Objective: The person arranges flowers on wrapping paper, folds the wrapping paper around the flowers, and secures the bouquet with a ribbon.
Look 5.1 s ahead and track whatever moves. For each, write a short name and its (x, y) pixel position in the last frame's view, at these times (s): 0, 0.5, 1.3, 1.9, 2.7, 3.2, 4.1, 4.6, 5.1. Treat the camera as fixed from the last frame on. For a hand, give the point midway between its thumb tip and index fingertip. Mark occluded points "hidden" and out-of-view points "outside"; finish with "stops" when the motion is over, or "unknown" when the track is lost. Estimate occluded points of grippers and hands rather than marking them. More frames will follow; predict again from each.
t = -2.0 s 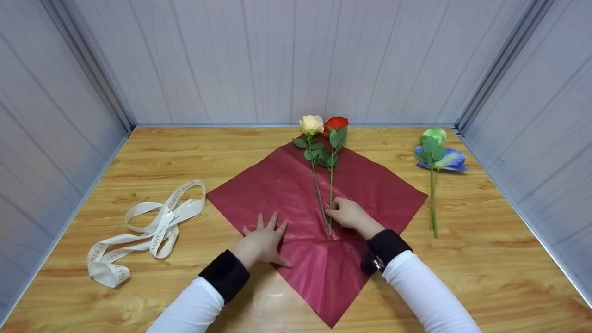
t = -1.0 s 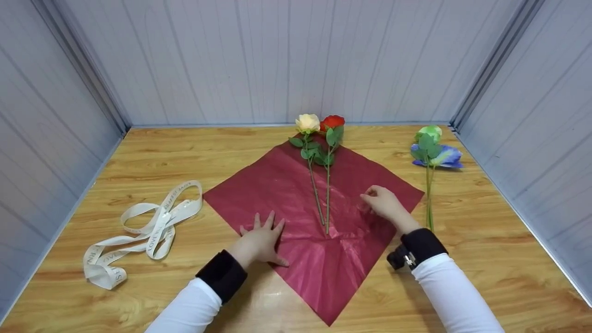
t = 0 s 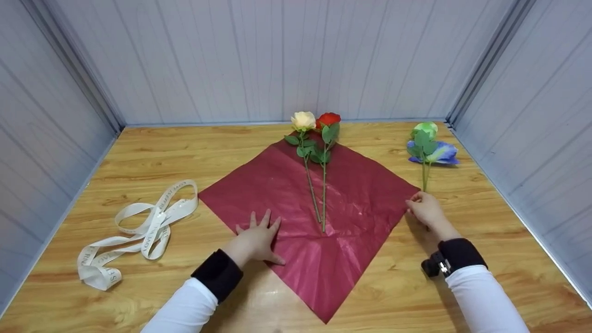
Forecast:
blue artificial flower: (438, 157) (438, 157) (441, 153) (470, 124) (444, 100) (423, 93) (366, 101) (360, 111) (339, 121)
right hand: (405, 201) (422, 211) (424, 207) (430, 192) (407, 178) (389, 171) (354, 179) (349, 184) (339, 187)

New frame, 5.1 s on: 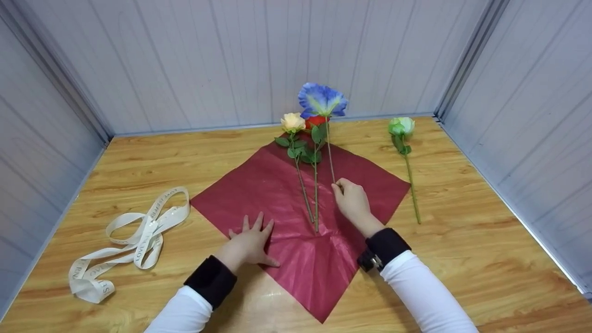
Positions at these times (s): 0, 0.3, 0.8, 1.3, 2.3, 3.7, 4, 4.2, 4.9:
blue artificial flower: (327, 120) (318, 123) (310, 142) (313, 149) stops
right hand: (330, 186) (322, 187) (318, 199) (318, 206) (330, 191) (411, 197) (410, 196) (409, 195) (400, 186)

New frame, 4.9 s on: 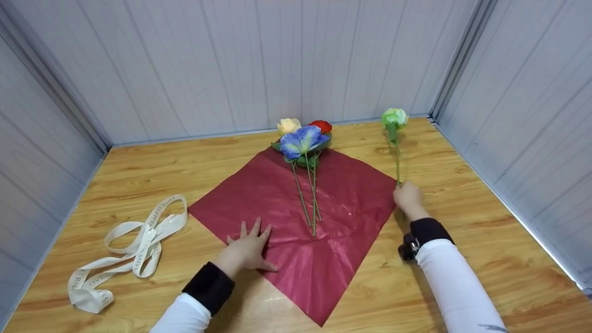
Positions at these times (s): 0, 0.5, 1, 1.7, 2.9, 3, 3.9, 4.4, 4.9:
pale green rose: (397, 154) (365, 124) (327, 136) (316, 164) stops
dark red wrapping paper: (301, 217) (301, 217) (301, 217) (301, 217) (301, 217) (301, 217) (301, 217) (301, 216) (300, 201)
right hand: (396, 187) (362, 165) (324, 181) (316, 206) (333, 241) (333, 248) (336, 247) (334, 253) (341, 238)

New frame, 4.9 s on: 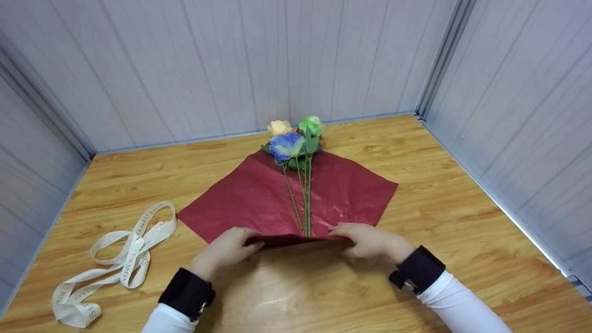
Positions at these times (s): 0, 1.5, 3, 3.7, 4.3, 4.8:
left hand: (261, 242) (270, 253) unknown
right hand: (334, 241) (298, 230) (328, 247) (355, 237) (331, 213) (297, 218)

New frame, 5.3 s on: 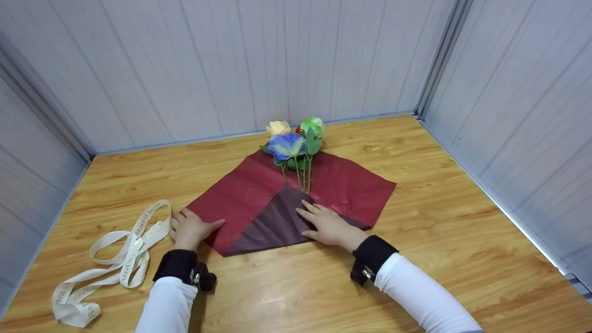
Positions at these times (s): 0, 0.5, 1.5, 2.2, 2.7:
dark red wrapping paper: (291, 203) (291, 203) (291, 200) (293, 193) (299, 190)
left hand: (199, 213) (194, 210) (216, 200) (237, 178) (258, 170)

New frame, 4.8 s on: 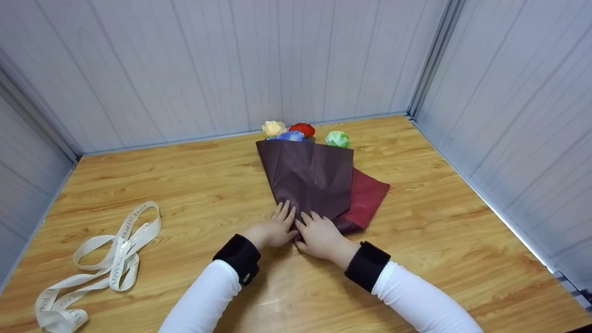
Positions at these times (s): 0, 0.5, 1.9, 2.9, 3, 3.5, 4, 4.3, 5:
dark red wrapping paper: (317, 188) (317, 187) (310, 197) stops
left hand: (294, 218) (302, 228) (295, 235) (293, 217) (293, 217) (284, 196) (289, 202) (304, 229) (290, 212)
right hand: (293, 231) (304, 216) (308, 209) (302, 213) (303, 214) (301, 216) (303, 217) (307, 215) (305, 219)

